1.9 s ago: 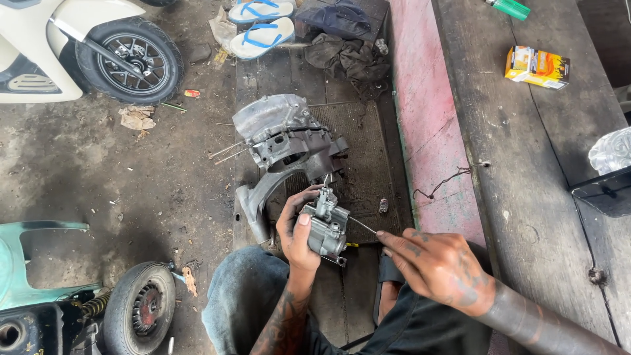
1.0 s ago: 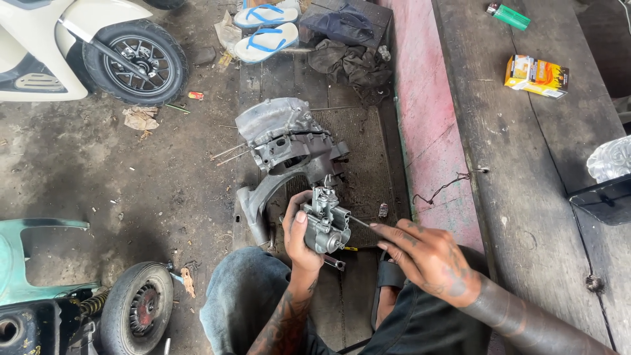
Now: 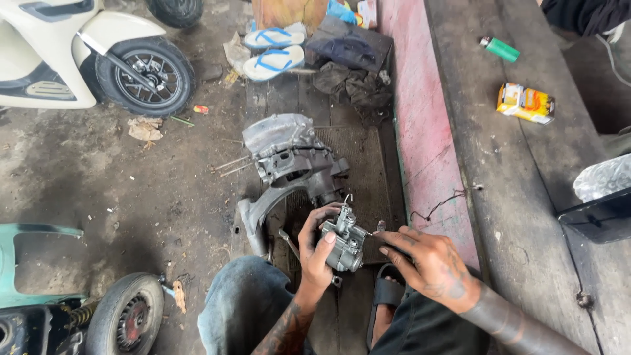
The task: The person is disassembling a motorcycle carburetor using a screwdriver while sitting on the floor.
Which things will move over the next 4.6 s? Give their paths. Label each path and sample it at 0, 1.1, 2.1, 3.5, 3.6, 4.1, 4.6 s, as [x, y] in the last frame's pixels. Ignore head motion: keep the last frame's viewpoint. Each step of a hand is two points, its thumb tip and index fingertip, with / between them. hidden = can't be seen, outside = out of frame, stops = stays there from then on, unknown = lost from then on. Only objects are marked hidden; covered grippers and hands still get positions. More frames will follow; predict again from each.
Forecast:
grey metal carburetor: [344, 242] [333, 230] [348, 238] [339, 238] [338, 239] [345, 240] [339, 237]
left hand: [332, 237]/[341, 213] [312, 221]/[325, 201] [338, 225]/[349, 210] [333, 232]/[336, 209] [336, 235]/[334, 209] [346, 241]/[343, 212] [331, 231]/[337, 209]
right hand: [386, 255]/[378, 235] [390, 255]/[382, 237] [391, 256]/[385, 240] [390, 263]/[381, 244] [398, 251]/[386, 242] [396, 246]/[380, 242] [387, 254]/[376, 232]

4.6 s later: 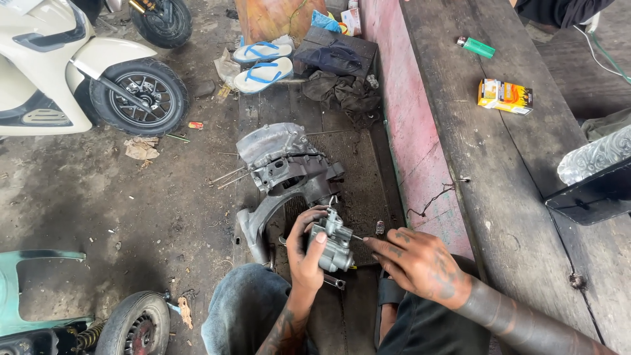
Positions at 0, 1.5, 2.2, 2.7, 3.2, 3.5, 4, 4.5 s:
grey metal carburetor: [333, 245] [319, 242] [295, 233] [326, 234] [349, 222] [420, 255] [477, 269] [481, 276]
black-handled screwdriver: [383, 249] [391, 245] [405, 231] [407, 210] [440, 208] [512, 204] [561, 188] [548, 183]
left hand: [324, 239]/[330, 217] [309, 234]/[310, 212] [263, 223]/[297, 202] [346, 244]/[325, 215] [366, 230]/[343, 205] [435, 279]/[421, 237] [492, 293]/[497, 251] [498, 295]/[505, 254]
right hand: [381, 258]/[369, 237] [410, 242]/[395, 246] [420, 238]/[410, 226] [419, 215]/[410, 206] [442, 218]/[443, 204] [522, 219]/[520, 200] [577, 206]/[571, 185] [565, 200]/[558, 180]

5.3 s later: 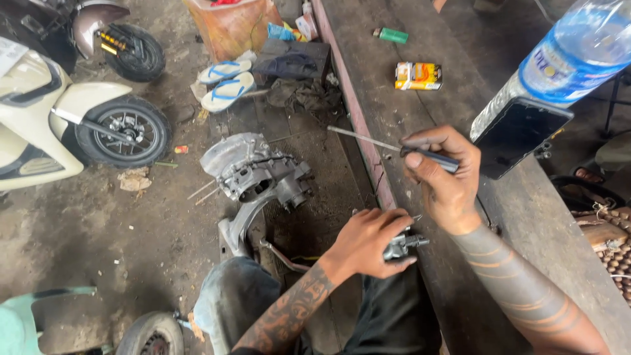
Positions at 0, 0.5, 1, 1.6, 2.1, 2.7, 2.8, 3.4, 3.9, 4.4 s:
grey metal carburetor: [399, 244] [310, 206] [306, 226] [317, 227] [322, 230] [330, 227] stops
black-handled screwdriver: [398, 149] [415, 158] [366, 233] [338, 244] [341, 238] [345, 243] [342, 244] [336, 246] [337, 252] [348, 254]
left hand: [409, 259]/[409, 219] [284, 190]/[313, 183] [283, 229]/[305, 199] [300, 226]/[319, 201] [309, 229]/[328, 201] [309, 225]/[326, 202] stops
right hand: [408, 157]/[406, 142] [420, 169]/[436, 157] [373, 242]/[377, 229] [343, 253]/[341, 243] [342, 245]/[338, 235] [346, 252]/[344, 238] [350, 256]/[339, 239] [341, 258]/[332, 250] [341, 262]/[333, 250] [346, 265]/[347, 253]

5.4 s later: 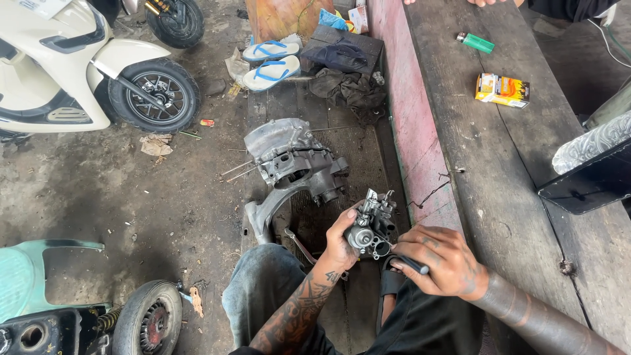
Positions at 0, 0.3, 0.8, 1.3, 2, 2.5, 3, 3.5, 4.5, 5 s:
black-handled screwdriver: [396, 252] [403, 242] [402, 248] [396, 250] [410, 225] [411, 241] [412, 237] [398, 249] [404, 237] [404, 241]
right hand: [394, 262]/[398, 247] [400, 252]/[406, 240] [399, 253]/[406, 243] [393, 257]/[399, 246] [408, 234]/[411, 222] [412, 247]/[410, 241] [412, 243]/[411, 236] [400, 249]/[397, 242] [400, 239]/[398, 227] [400, 250]/[405, 232]

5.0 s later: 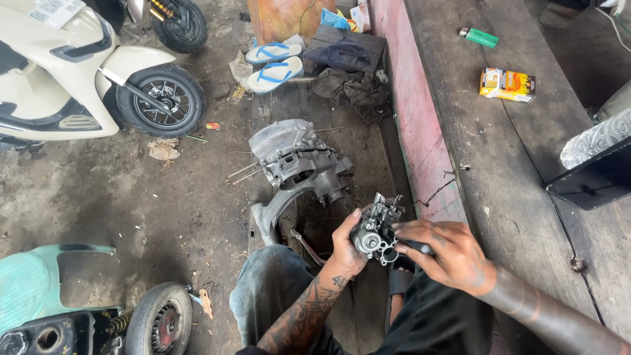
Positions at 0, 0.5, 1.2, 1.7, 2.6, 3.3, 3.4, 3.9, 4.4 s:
grey metal carburetor: [378, 229] [378, 230] [374, 226] [354, 219] [355, 226] [361, 244] stops
black-handled screwdriver: [403, 241] [403, 240] [396, 236] [421, 267] [480, 228] [458, 228] [458, 229] [455, 235] [447, 250]
left hand: [356, 212]/[381, 205] [356, 212]/[380, 206] [352, 206]/[374, 199] [328, 200]/[363, 186] [327, 212]/[370, 191] [336, 234]/[378, 215] stops
right hand: [400, 250]/[404, 232] [398, 248]/[401, 232] [394, 246]/[394, 234] [422, 285]/[434, 271] [510, 232]/[522, 222] [479, 237]/[489, 220] [479, 238]/[489, 222] [476, 252]/[487, 230] [457, 272]/[470, 252]

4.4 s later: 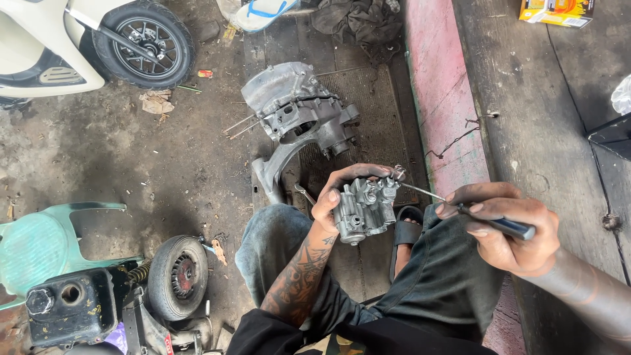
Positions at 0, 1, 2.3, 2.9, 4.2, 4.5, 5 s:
grey metal carburetor: [366, 207] [367, 209] [373, 212] [378, 214] [376, 217] [371, 219] [355, 211]
black-handled screwdriver: [459, 208] [459, 210] [456, 227] [441, 238] [449, 253] [469, 240] [453, 232]
left hand: [337, 197]/[383, 173] [340, 199]/[382, 175] [349, 208]/[390, 183] [362, 221]/[396, 182] [361, 231]/[387, 183] [348, 228]/[381, 185] [323, 206]/[364, 175]
right hand: [470, 232]/[486, 210] [467, 240]/[482, 216] [465, 259]/[475, 236] [436, 272]/[456, 256] [449, 285]/[467, 267] [490, 288]/[499, 262] [469, 267]/[480, 247]

